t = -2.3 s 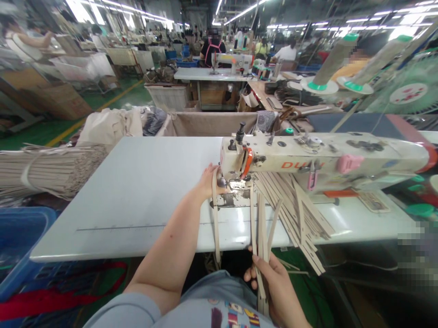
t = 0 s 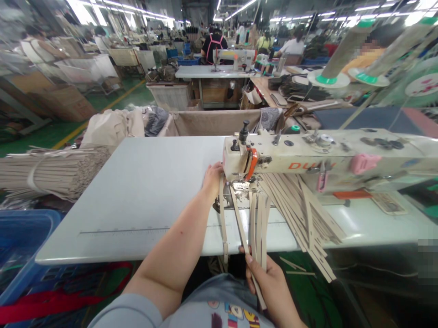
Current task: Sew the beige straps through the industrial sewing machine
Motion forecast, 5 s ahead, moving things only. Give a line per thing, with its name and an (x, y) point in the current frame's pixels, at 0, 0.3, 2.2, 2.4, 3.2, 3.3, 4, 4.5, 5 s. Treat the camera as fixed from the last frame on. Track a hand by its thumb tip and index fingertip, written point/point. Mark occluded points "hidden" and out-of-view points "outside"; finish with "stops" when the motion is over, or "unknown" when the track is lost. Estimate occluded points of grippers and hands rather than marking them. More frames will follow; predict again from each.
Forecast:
bunch of beige straps: (258, 239) (261, 239) (260, 241) (261, 244) (252, 244) (255, 244) (250, 240) stops
right hand: (245, 251)/(241, 256) (248, 250)/(242, 251) (255, 257)/(249, 258) (256, 260)/(251, 266) (245, 256)/(243, 254) (247, 255)/(245, 253) (242, 248)/(244, 254) (241, 245)/(245, 253) (245, 249)/(244, 255)

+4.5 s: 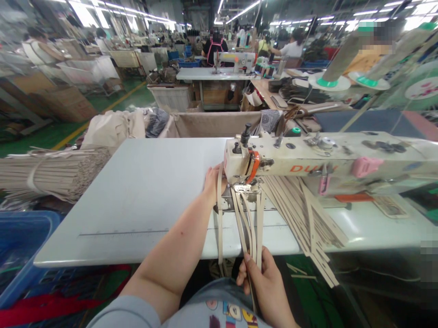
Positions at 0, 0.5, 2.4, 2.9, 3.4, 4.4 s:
left hand: (226, 176)/(233, 171) (229, 195)/(229, 167) (228, 188)/(229, 175) unknown
right hand: (243, 248)/(246, 256) (246, 252)/(245, 258) (250, 265)/(243, 263) (250, 265)/(244, 266) (244, 253)/(245, 252) (245, 248)/(245, 250)

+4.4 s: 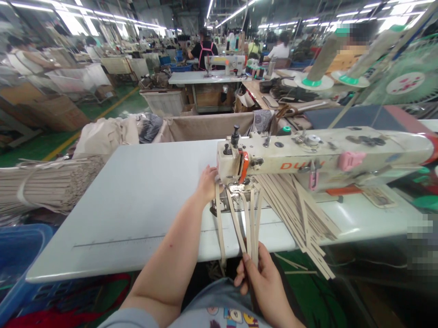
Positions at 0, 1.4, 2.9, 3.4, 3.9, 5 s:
bunch of beige straps: (248, 239) (275, 227) (267, 246) (265, 246) (263, 243) (259, 240)
left hand: (223, 187)/(226, 175) (225, 196)/(226, 175) (226, 189)/(225, 175) unknown
right hand: (242, 247)/(243, 249) (283, 244)/(284, 235) (259, 254)/(258, 259) (254, 263)/(255, 276) (249, 260)/(251, 259) (244, 251)/(246, 259)

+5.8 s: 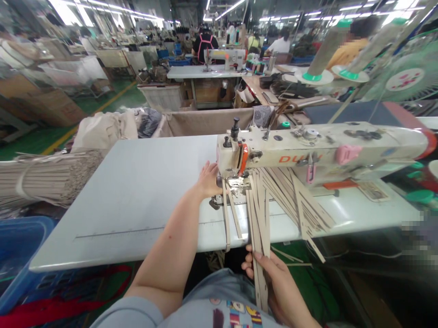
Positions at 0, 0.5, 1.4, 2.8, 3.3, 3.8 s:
bunch of beige straps: (260, 239) (261, 240) (259, 239) (252, 230) (253, 231) (255, 233)
right hand: (252, 248)/(247, 247) (253, 248)/(251, 253) (251, 248)/(251, 258) (240, 233)/(243, 242) (240, 231)/(243, 240) (245, 235)/(244, 242)

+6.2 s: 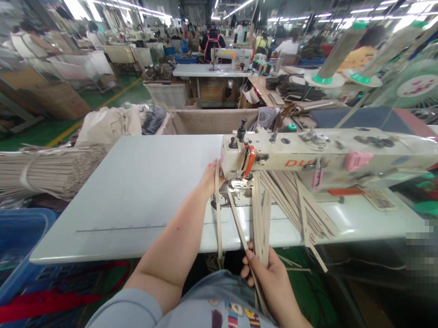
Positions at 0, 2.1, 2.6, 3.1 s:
bunch of beige straps: (260, 237) (286, 216) (281, 198) (275, 202)
long beige strap: (218, 215) (228, 209) (231, 214) (235, 220)
left hand: (227, 175)/(228, 166) (215, 168)/(221, 167) unknown
right hand: (246, 246)/(248, 248) (276, 209)/(277, 211) (261, 206)/(261, 194) (255, 210)/(249, 201)

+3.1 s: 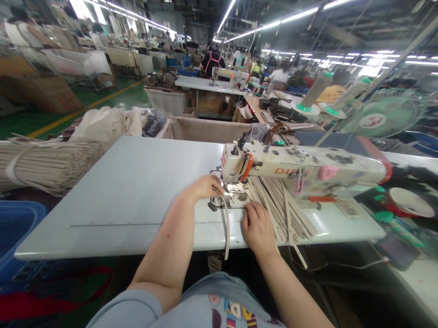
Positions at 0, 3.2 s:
long beige strap: (227, 223) (228, 214)

